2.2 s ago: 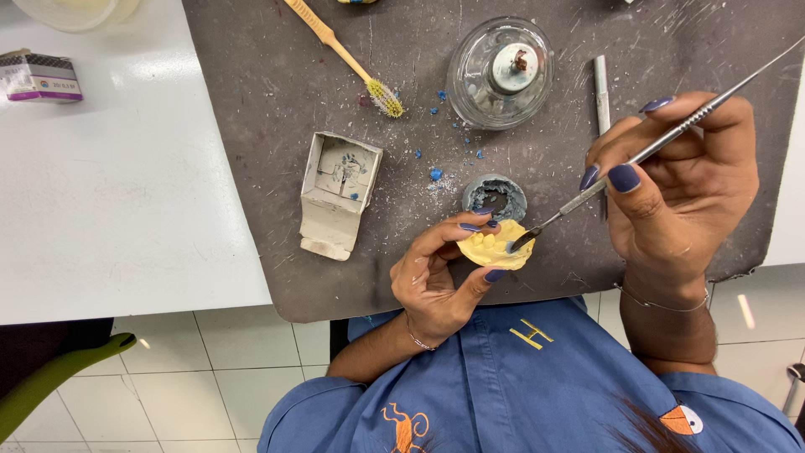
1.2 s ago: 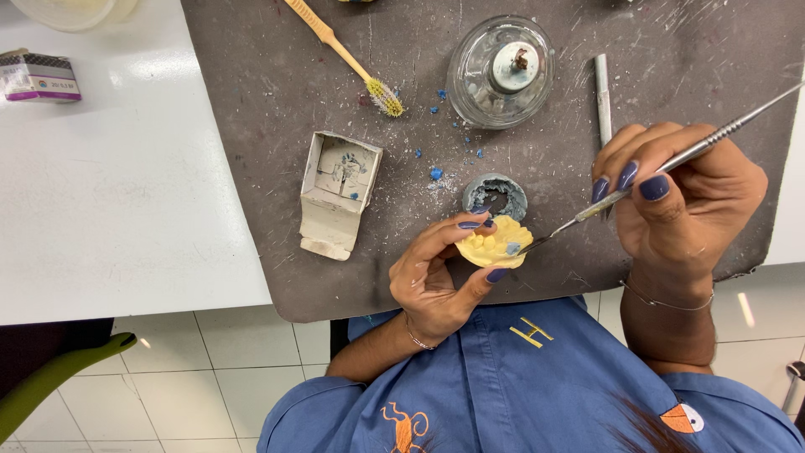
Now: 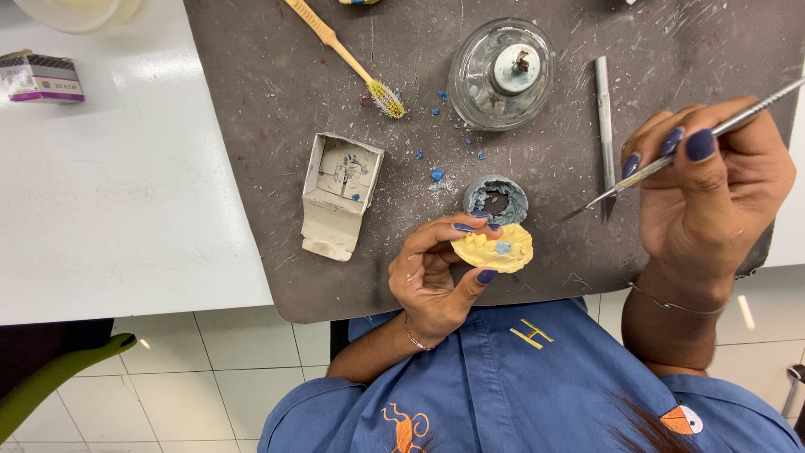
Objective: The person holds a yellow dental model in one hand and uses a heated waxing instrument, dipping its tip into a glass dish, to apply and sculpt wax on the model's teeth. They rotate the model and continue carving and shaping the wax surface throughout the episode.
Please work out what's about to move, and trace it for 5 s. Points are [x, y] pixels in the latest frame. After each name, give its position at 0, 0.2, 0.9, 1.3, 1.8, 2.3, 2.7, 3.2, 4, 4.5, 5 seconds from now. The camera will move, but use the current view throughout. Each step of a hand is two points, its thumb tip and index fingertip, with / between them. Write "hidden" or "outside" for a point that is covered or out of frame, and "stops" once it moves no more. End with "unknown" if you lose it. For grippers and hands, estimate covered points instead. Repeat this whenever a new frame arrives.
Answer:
yellow dental model: [493, 249] [493, 246] [499, 244] [488, 237] [465, 235] [447, 229] [441, 229] [465, 244] [450, 244] [459, 238] [461, 238]
double-ended metal waxing instrument: [686, 148] [592, 178] [594, 174] [713, 178] [737, 161] [656, 140] [648, 145] [642, 138] [656, 232] [647, 258] [641, 251]
left hand: [490, 269]/[461, 230] [486, 267]/[459, 229] [488, 276]/[468, 285] [483, 265]/[450, 238] [449, 245]/[442, 211] [482, 249]/[414, 217] [475, 246]/[410, 229] [493, 268]/[433, 235] [481, 266]/[418, 227] [489, 260]/[429, 214] [491, 258]/[435, 214]
right hand: [673, 146]/[661, 146] [584, 190]/[593, 141] [581, 197]/[594, 172] [702, 179]/[699, 173] [780, 184]/[736, 162] [654, 150]/[653, 121] [642, 153]/[641, 123] [629, 139]/[633, 119] [631, 230]/[643, 220] [607, 252]/[620, 247] [606, 245]/[616, 242]

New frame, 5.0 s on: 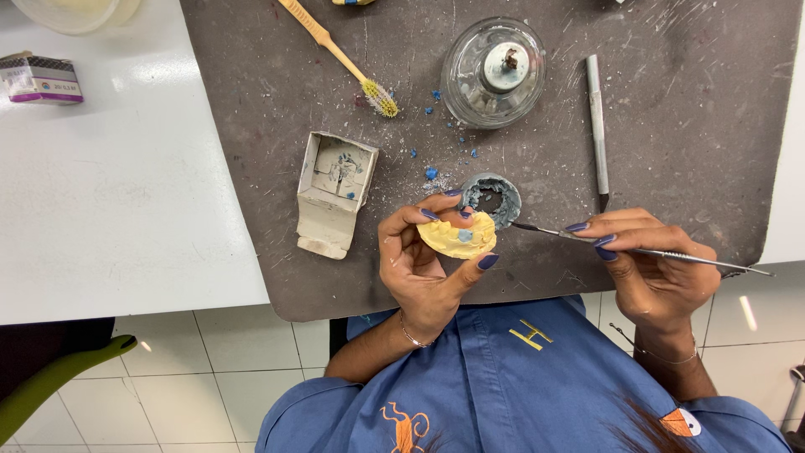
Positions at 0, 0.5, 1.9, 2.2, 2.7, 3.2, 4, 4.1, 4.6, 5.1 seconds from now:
yellow dental model: [458, 237] [458, 236] [483, 237] [485, 242] [494, 246] stops
double-ended metal waxing instrument: [638, 249] [626, 219] [707, 33] [691, 128] [654, 164] [656, 166] [655, 166] [655, 165] [659, 171] [664, 178]
left hand: [488, 257]/[431, 213] [488, 257]/[430, 212] [515, 262]/[455, 218] [517, 269]/[454, 225] [525, 275]/[463, 232] [527, 275]/[465, 233] [526, 275]/[464, 234] [527, 275]/[466, 234] [526, 276]/[464, 234] [526, 274]/[461, 239]
right hand: [602, 244]/[612, 240] [614, 223]/[614, 218] [693, 58]/[723, 11] [671, 135]/[664, 107] [614, 186]/[612, 160] [597, 189]/[601, 165] stops

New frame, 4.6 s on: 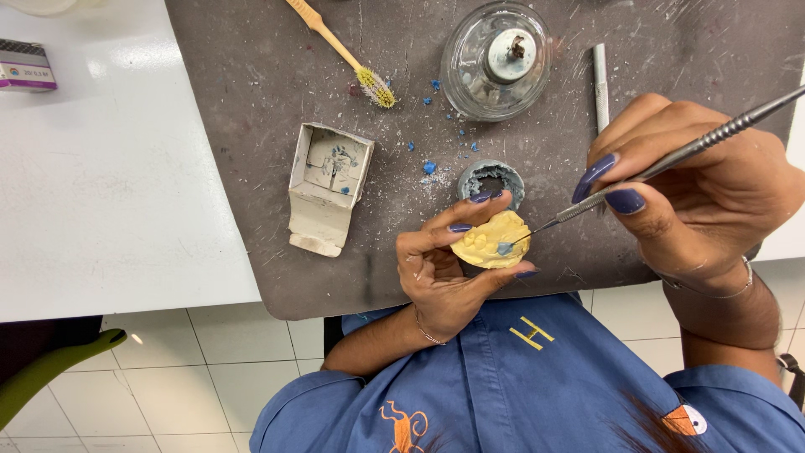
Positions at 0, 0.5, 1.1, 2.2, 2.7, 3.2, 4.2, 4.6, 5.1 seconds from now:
yellow dental model: [493, 242] [493, 240] [492, 241] [494, 242] [491, 243] [486, 245] [460, 220] [470, 225] [475, 229]
double-ended metal waxing instrument: [666, 168] [671, 175] [671, 184] [672, 193] [679, 194] [776, 135] [754, 82] [698, 79] [683, 77]
left hand: [524, 273]/[462, 230] [524, 270]/[458, 235] [525, 271]/[460, 236] [526, 274]/[460, 238] [525, 275]/[460, 239] [514, 279]/[449, 229] [493, 238]/[427, 213] [501, 242]/[435, 210] [507, 250]/[442, 221]

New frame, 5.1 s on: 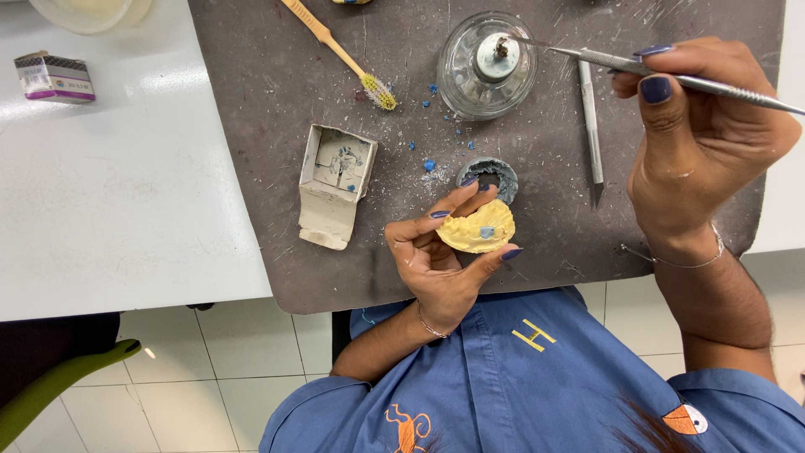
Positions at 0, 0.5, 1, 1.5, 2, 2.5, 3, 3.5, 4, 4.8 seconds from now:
yellow dental model: [477, 229] [468, 230] [464, 230] [456, 233] [456, 234] [459, 232] [459, 233] [481, 232] [484, 224] [487, 227]
double-ended metal waxing instrument: [667, 78] [649, 83] [622, 98] [631, 214] [603, 229] [599, 225] [674, 166] [660, 56] [658, 53] [660, 168]
left hand: [508, 249]/[444, 221] [501, 251]/[436, 221] [495, 250]/[430, 222] [487, 258]/[420, 223] [485, 257]/[420, 224] [487, 256]/[423, 222] [487, 254]/[423, 213] [504, 260]/[454, 200] [498, 256]/[459, 184] [500, 262]/[459, 190]
right hand: [646, 82]/[649, 72] [613, 85]/[623, 70] [583, 100]/[598, 81] [625, 219]/[625, 209] [593, 231]/[596, 225] [589, 225]/[591, 216] [664, 175]/[669, 165] [656, 66]/[722, 13] [657, 56]/[704, 27] [637, 183]/[748, 68]

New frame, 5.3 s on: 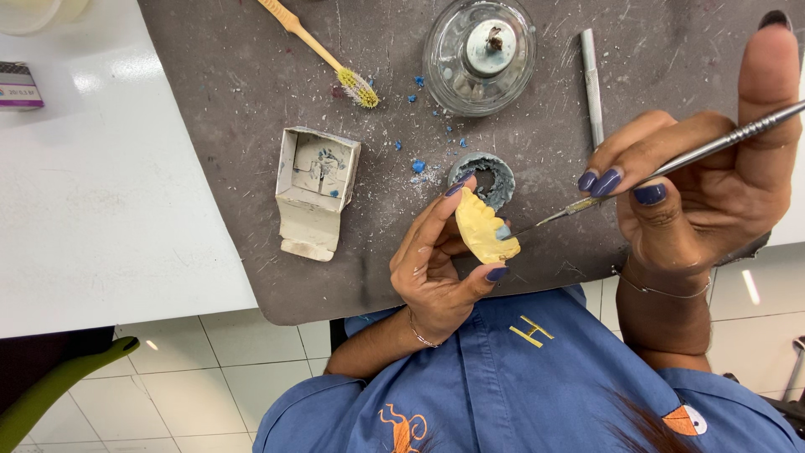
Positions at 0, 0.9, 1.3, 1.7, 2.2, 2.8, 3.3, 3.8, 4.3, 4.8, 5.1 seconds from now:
yellow dental model: [484, 228] [486, 231] [485, 232] [485, 233] [485, 233] [461, 234] [453, 225] [469, 230] [475, 215] [479, 255] [465, 251]
double-ended metal waxing instrument: [667, 165] [669, 167] [665, 165] [667, 170] [666, 169] [683, 141] [561, 139] [752, 143] [718, 34] [687, 11] [664, 21]
left hand: [500, 266]/[452, 189] [504, 270]/[456, 192] [505, 270]/[454, 194] [504, 270]/[454, 194] [504, 270]/[456, 195] [494, 255]/[434, 206] [487, 249]/[416, 216] [488, 253]/[444, 196] [457, 244]/[448, 152] [434, 235]/[518, 204] [423, 221]/[498, 221]
right hand: [637, 190]/[760, 58] [642, 189]/[752, 68] [641, 182]/[758, 63] [645, 189]/[751, 69] [651, 184]/[756, 64] [680, 153]/[721, 116] [557, 164]/[595, 110] [777, 125]/[751, 148] [790, 14]/[738, 36] [738, 23]/[671, 29] [660, 39]/[649, 35]

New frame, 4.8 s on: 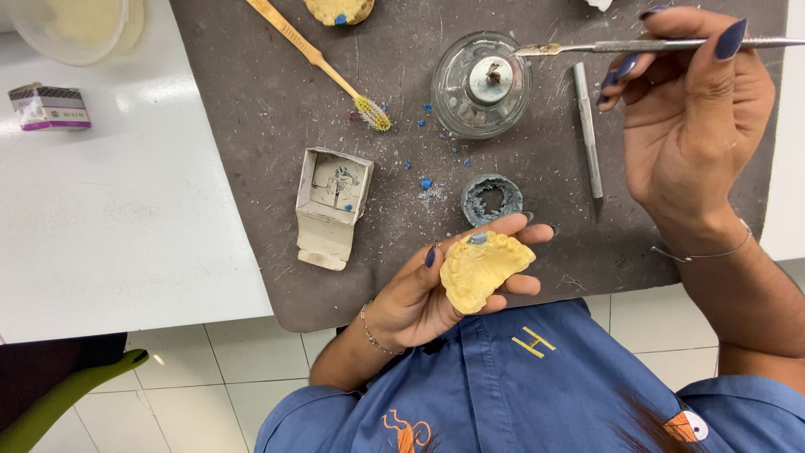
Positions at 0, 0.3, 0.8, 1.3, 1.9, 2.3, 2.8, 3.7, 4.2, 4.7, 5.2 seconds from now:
yellow dental model: [483, 268] [470, 264] [484, 218] [473, 223] [477, 218] [472, 220] [476, 229] [458, 217] [451, 219] [473, 240] [471, 238]
double-ended metal waxing instrument: [673, 45] [652, 54] [657, 64] [651, 84] [637, 97] [648, 94] [645, 109] [637, 98] [622, 212] [618, 227] [610, 221]
left hand: [440, 247]/[520, 220] [430, 234]/[502, 237] [455, 183]/[521, 197] [435, 189]/[508, 197] [463, 257]/[487, 181] [462, 268]/[494, 181] [467, 266]/[499, 204] [464, 264]/[478, 178] [460, 262]/[467, 178] [479, 277]/[487, 203] [479, 275]/[484, 199]
right hand: [720, 56]/[660, 61] [649, 70]/[639, 67] [658, 68]/[637, 74] [670, 82]/[635, 89] [636, 102]/[627, 97] [651, 97]/[638, 93] [637, 113]/[627, 112] [639, 104]/[621, 88] [626, 215]/[604, 208] [607, 227]/[591, 217] [607, 221]/[586, 216]

